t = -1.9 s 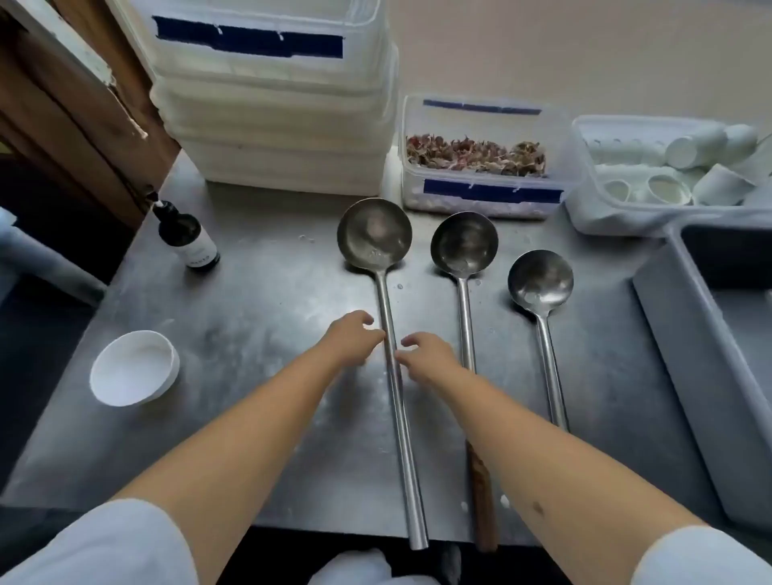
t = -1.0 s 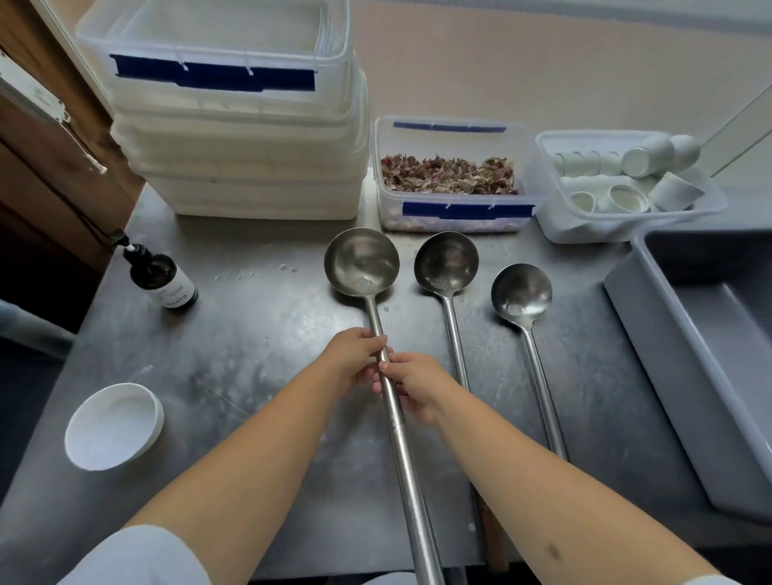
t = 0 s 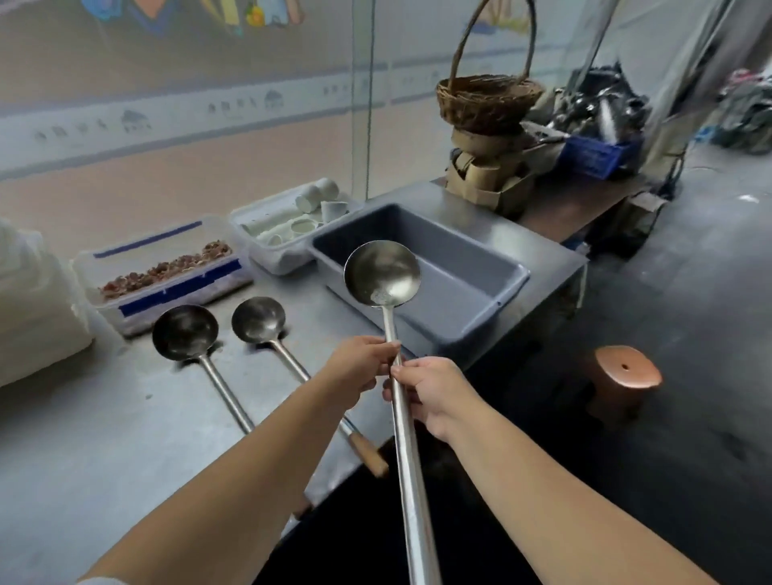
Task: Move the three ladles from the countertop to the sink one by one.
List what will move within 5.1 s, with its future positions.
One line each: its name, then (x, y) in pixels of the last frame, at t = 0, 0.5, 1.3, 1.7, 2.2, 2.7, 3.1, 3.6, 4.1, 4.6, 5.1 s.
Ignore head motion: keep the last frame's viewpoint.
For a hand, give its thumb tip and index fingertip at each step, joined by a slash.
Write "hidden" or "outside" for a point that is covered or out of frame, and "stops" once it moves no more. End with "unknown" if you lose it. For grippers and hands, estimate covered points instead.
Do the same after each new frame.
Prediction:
large all-steel ladle: (397, 380) outside outside hidden hidden hidden hidden hidden hidden hidden hidden
left hand: (398, 346)/(403, 358) outside outside unknown
right hand: (391, 371)/(384, 375) outside outside unknown

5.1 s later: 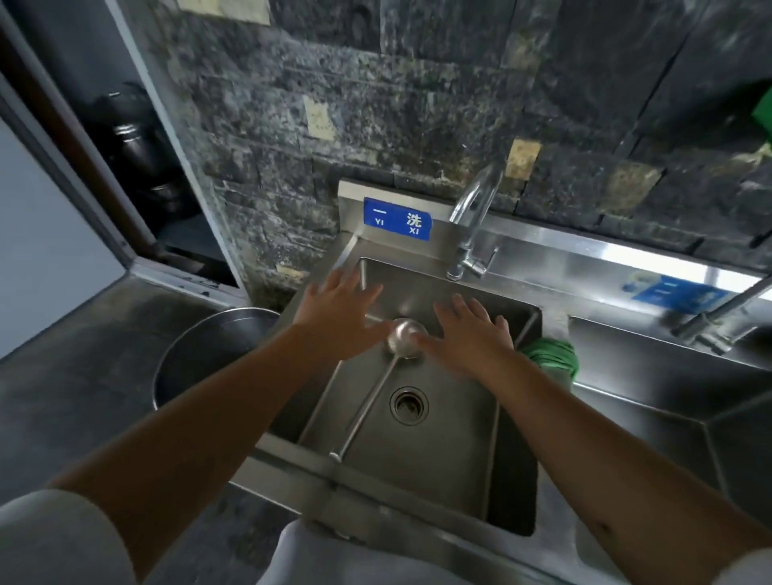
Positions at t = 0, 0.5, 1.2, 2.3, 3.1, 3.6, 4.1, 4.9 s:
left hand: (397, 323)/(379, 283) (110, 454)/(68, 397) unknown
right hand: (411, 335)/(433, 301) (162, 445)/(171, 365) unknown

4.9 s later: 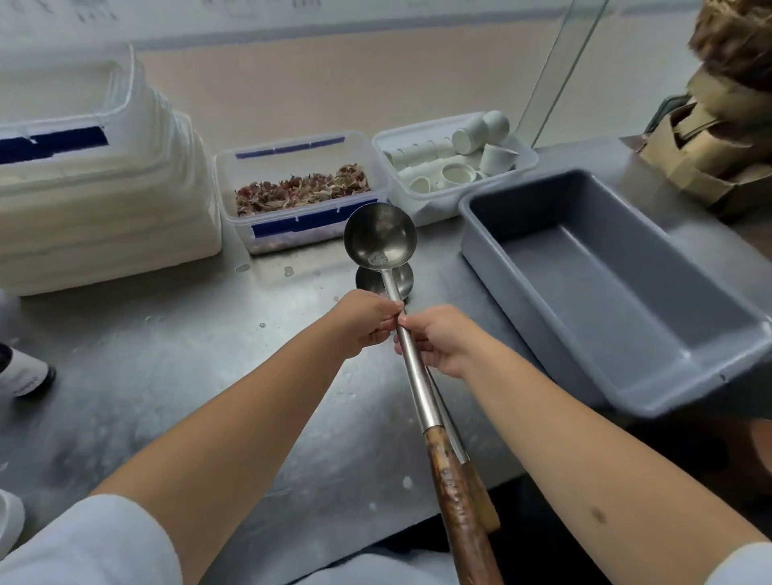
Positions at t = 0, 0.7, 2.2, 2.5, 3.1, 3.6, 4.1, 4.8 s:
ladle with dark wooden handle: (411, 358) outside hidden hidden hidden hidden hidden hidden
left hand: (400, 308)/(402, 317) outside unknown
right hand: (399, 322)/(392, 330) outside unknown

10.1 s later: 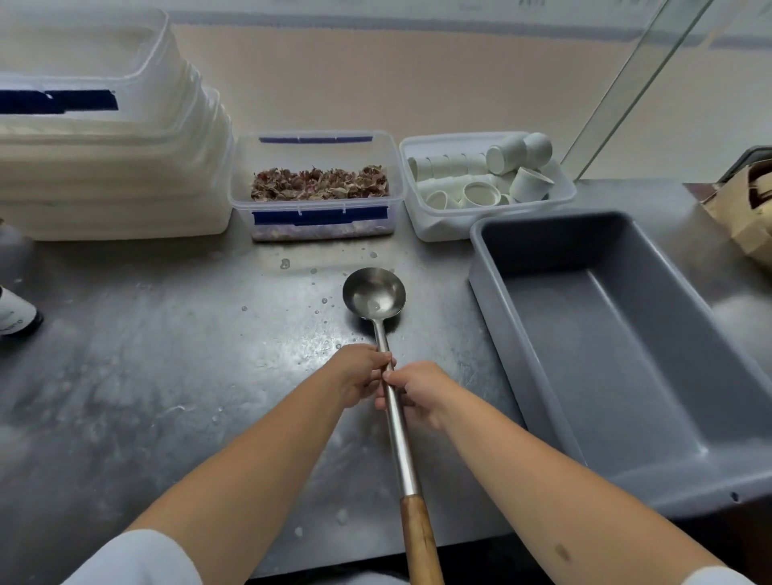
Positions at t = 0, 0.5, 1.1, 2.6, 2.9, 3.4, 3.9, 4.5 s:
ladle with light wooden handle: (396, 416) (423, 390) (574, 458) hidden hidden hidden hidden hidden
left hand: (389, 358)/(394, 362) (429, 316)/(428, 326) (600, 368)/(592, 379) unknown
right hand: (384, 377)/(375, 386) (418, 344)/(406, 351) (581, 396)/(566, 398) unknown

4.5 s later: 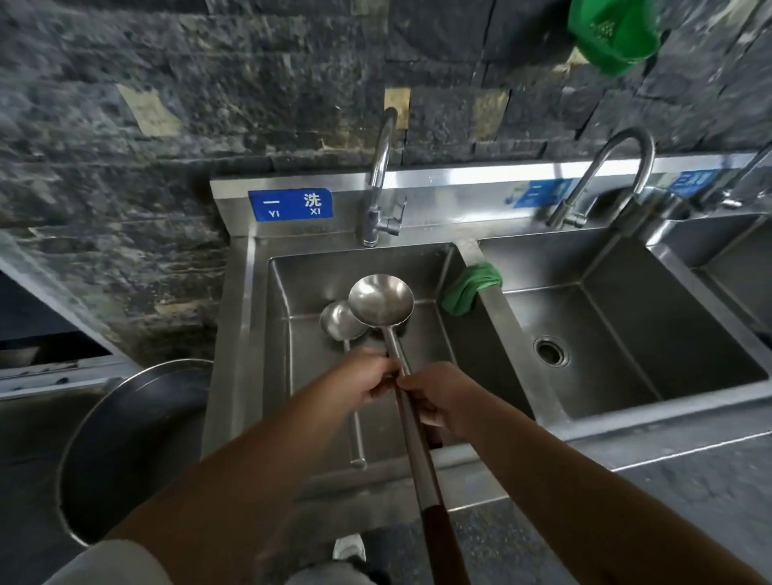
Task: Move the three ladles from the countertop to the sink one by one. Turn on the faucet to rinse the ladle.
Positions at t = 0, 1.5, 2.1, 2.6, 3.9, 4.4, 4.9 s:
ladle with light wooden handle: (410, 416) (398, 365) (374, 368) (377, 364) (383, 308) stops
chrome gooseneck faucet with lever: (379, 179) (379, 179) (379, 179) (379, 179) (380, 165) stops
left hand: (397, 367)/(401, 367) (392, 342)/(396, 345) (379, 350)/(385, 349) (383, 340)/(386, 350) unknown
right hand: (398, 387)/(395, 388) (392, 353)/(392, 353) (379, 354)/(378, 360) (380, 351)/(375, 351) (399, 208)/(402, 216) (408, 206)/(406, 209) (409, 205)/(405, 209)

